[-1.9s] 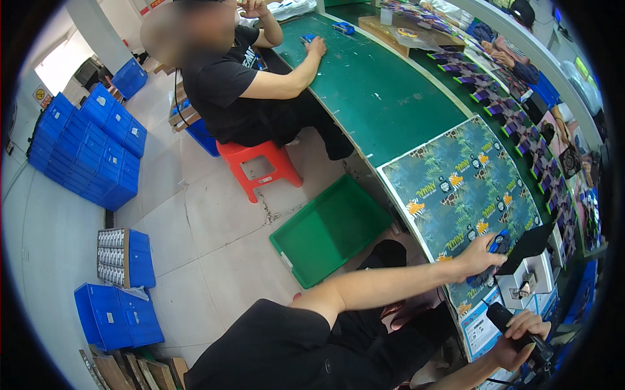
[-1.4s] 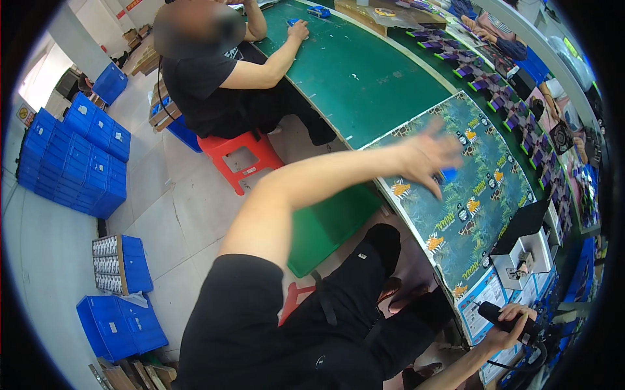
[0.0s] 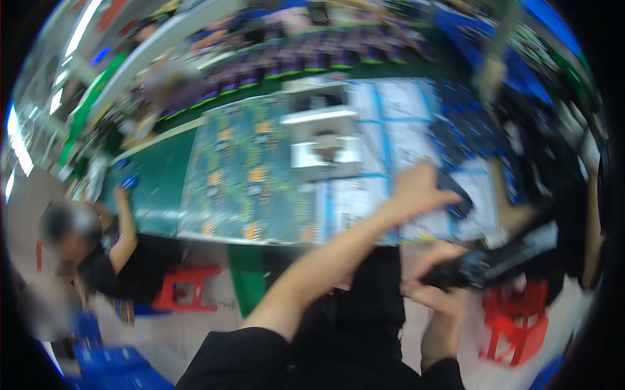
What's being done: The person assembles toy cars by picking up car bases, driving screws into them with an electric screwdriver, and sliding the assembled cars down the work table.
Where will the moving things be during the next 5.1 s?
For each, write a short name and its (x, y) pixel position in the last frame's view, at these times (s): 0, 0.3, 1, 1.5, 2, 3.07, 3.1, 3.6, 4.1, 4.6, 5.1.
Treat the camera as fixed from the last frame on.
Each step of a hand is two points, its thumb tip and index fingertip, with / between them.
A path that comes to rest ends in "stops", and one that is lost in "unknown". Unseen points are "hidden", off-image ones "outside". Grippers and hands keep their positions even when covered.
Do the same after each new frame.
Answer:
black electric screwdriver: (469, 270) (450, 272) (357, 141) (332, 130) (302, 168) (290, 182) (295, 182) (332, 170) (371, 113) (293, 181) (282, 198)
blue toy car: (453, 195) (430, 204) (267, 212) (275, 209) (276, 212) (272, 213) (272, 215) (264, 206) (268, 193) (261, 191) (270, 191)
left hand: (453, 200)/(429, 175) (439, 207)/(426, 179) (279, 190)/(290, 189) (297, 199)/(298, 191) (302, 203)/(300, 188) (311, 201)/(308, 187) (313, 200)/(309, 187) (281, 184)/(282, 175) (291, 185)/(286, 165) (282, 190)/(273, 169) (291, 191)/(284, 171)
right hand: (409, 297)/(420, 279) (462, 269)/(441, 254) (344, 115)/(351, 111) (312, 111)/(325, 106) (310, 147)/(304, 138) (295, 180)/(300, 168) (302, 180)/(305, 169) (354, 154)/(344, 148) (362, 92)/(355, 87) (304, 157)/(296, 154) (273, 192)/(284, 182)

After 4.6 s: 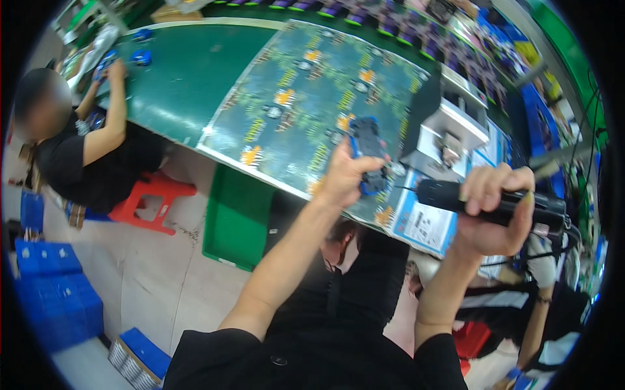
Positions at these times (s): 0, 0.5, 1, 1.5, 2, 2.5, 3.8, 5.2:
black electric screwdriver: (491, 202) (467, 207) (456, 217) (469, 242) (481, 230) (480, 230) (523, 285) (497, 213)
blue toy car: (368, 156) (379, 162) (382, 163) (378, 163) (364, 146) (164, 58) stops
blue toy car: hidden hidden hidden hidden hidden hidden (426, 214) (411, 203)
left hand: (382, 164)/(373, 133) (393, 171)/(386, 143) (395, 172)/(391, 146) (359, 128)/(393, 143) (368, 178)/(376, 131) (254, 124)/(232, 90) (402, 171)/(414, 179) (411, 186)/(411, 182)
right hand: (528, 202)/(512, 185) (469, 199)/(467, 189) (446, 226)/(451, 208) (466, 244)/(469, 222) (489, 215)/(490, 212) (482, 214)/(483, 212) (530, 291)/(523, 276) (497, 209)/(499, 196)

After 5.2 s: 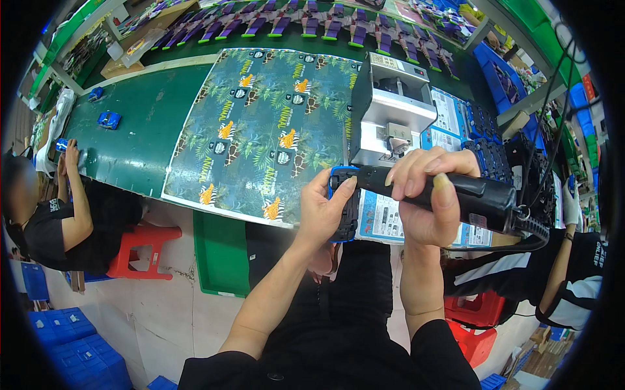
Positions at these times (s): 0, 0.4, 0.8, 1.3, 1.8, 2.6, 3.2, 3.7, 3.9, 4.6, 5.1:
black electric screwdriver: (436, 191) (423, 192) (424, 203) (459, 136) (441, 198) (403, 214) (436, 236) (443, 230) (435, 229) (502, 289) (514, 262)
blue toy car: (343, 204) (341, 206) (341, 206) (321, 183) (323, 182) (328, 183) (317, 176) (188, 133) (118, 120) stops
blue toy car: hidden hidden hidden hidden hidden hidden hidden hidden hidden (458, 186) (408, 217)
left hand: (354, 181)/(355, 177) (355, 187)/(353, 176) (354, 185)/(351, 174) (327, 183)/(320, 154) (335, 182)/(320, 152) (341, 176)/(332, 159) (307, 146)/(327, 150) (208, 165)/(194, 120) (192, 169)/(167, 142) (461, 186)/(439, 165) (322, 168)/(345, 171)
right hand: (432, 187)/(436, 170) (398, 198)/(412, 178) (406, 210)/(410, 186) (440, 109)/(445, 116) (454, 184)/(434, 177) (361, 246)/(370, 213) (457, 267)/(441, 224) (461, 227)/(450, 213) (450, 228)/(439, 212) (480, 318)/(483, 289) (516, 276)/(519, 248)

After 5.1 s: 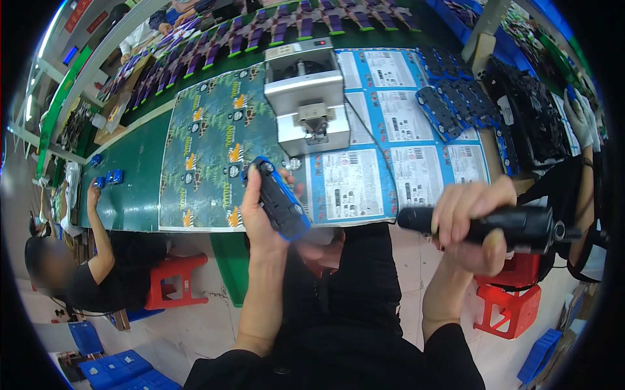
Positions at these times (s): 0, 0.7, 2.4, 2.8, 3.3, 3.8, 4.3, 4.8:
black electric screwdriver: (478, 224) (297, 86) (346, 90) (300, 78) (293, 198) (294, 200) (286, 216) (361, 217)
blue toy car: (278, 200) (276, 208) (263, 192) (267, 196) (269, 194) (270, 195) (269, 195) (235, 183)
left hand: (250, 172)/(274, 168) (284, 186)/(288, 181) (251, 177)/(256, 165) (273, 191)/(267, 168) (276, 188)/(271, 166) (279, 190)/(275, 169) (277, 188)/(276, 168) (268, 200)/(257, 155)
right hand: (486, 245)/(485, 202) (258, 84)/(277, 98) (323, 59)/(330, 58) (253, 70)/(275, 82) (291, 195)/(282, 182) (261, 219)/(275, 196) (257, 240)/(271, 209) (385, 223)/(376, 185)

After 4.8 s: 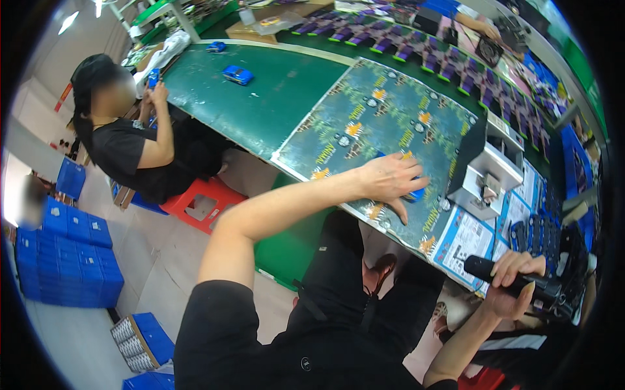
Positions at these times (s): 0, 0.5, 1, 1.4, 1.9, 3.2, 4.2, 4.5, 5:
black electric screwdriver: (511, 281) (497, 267) (528, 319) (534, 334) (551, 230) (514, 230) (539, 193) (533, 222) (505, 237)
blue toy car: (405, 185) (236, 77) (236, 77) (236, 77) (236, 77) hidden hidden hidden hidden
blue toy car: (524, 238) (524, 238) (524, 238) (523, 249) (437, 213) (444, 229) (437, 207) stops
left hand: (407, 215)/(426, 174) (313, 157)/(301, 124) (486, 264)/(493, 240) (520, 250)/(513, 226) (425, 186)/(435, 196) (449, 225)/(450, 210) (433, 209)/(431, 180) (437, 209)/(434, 179) (440, 210)/(435, 179)
right hand: (529, 291)/(525, 267) (515, 271)/(505, 257) (533, 338)/(533, 315) (533, 350)/(536, 328) (554, 210)/(557, 207) (506, 214)/(505, 213) (531, 165)/(531, 174) (540, 203)/(530, 202) (496, 223)/(491, 219)

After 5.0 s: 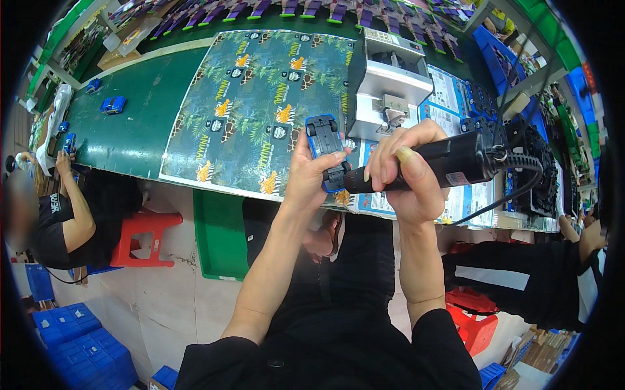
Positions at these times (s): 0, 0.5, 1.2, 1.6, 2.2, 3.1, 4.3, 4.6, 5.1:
black electric screwdriver: (425, 166) (410, 176) (456, 200) (442, 200) (448, 204) (512, 251) (467, 112) (453, 100) (460, 121)
blue toy car: (328, 153) (330, 152) (285, 147) (137, 121) (109, 104) stops
blue toy car: hidden hidden hidden hidden hidden (474, 147) (313, 170) (318, 171) (319, 173)
left hand: (343, 156)/(326, 124) (347, 155)/(335, 128) (310, 174)/(314, 125) (177, 142)/(158, 109) (144, 122)/(132, 119) (472, 135)/(453, 120) (320, 151)/(323, 146) (329, 156)/(330, 150) (331, 157)/(329, 148)
right hand: (405, 154)/(398, 150) (372, 198)/(378, 170) (482, 197)/(469, 181) (467, 194)/(451, 183) (473, 205)/(462, 190) (529, 249)/(518, 239) (477, 88)/(475, 82) (450, 72)/(451, 76) (491, 92)/(471, 94)

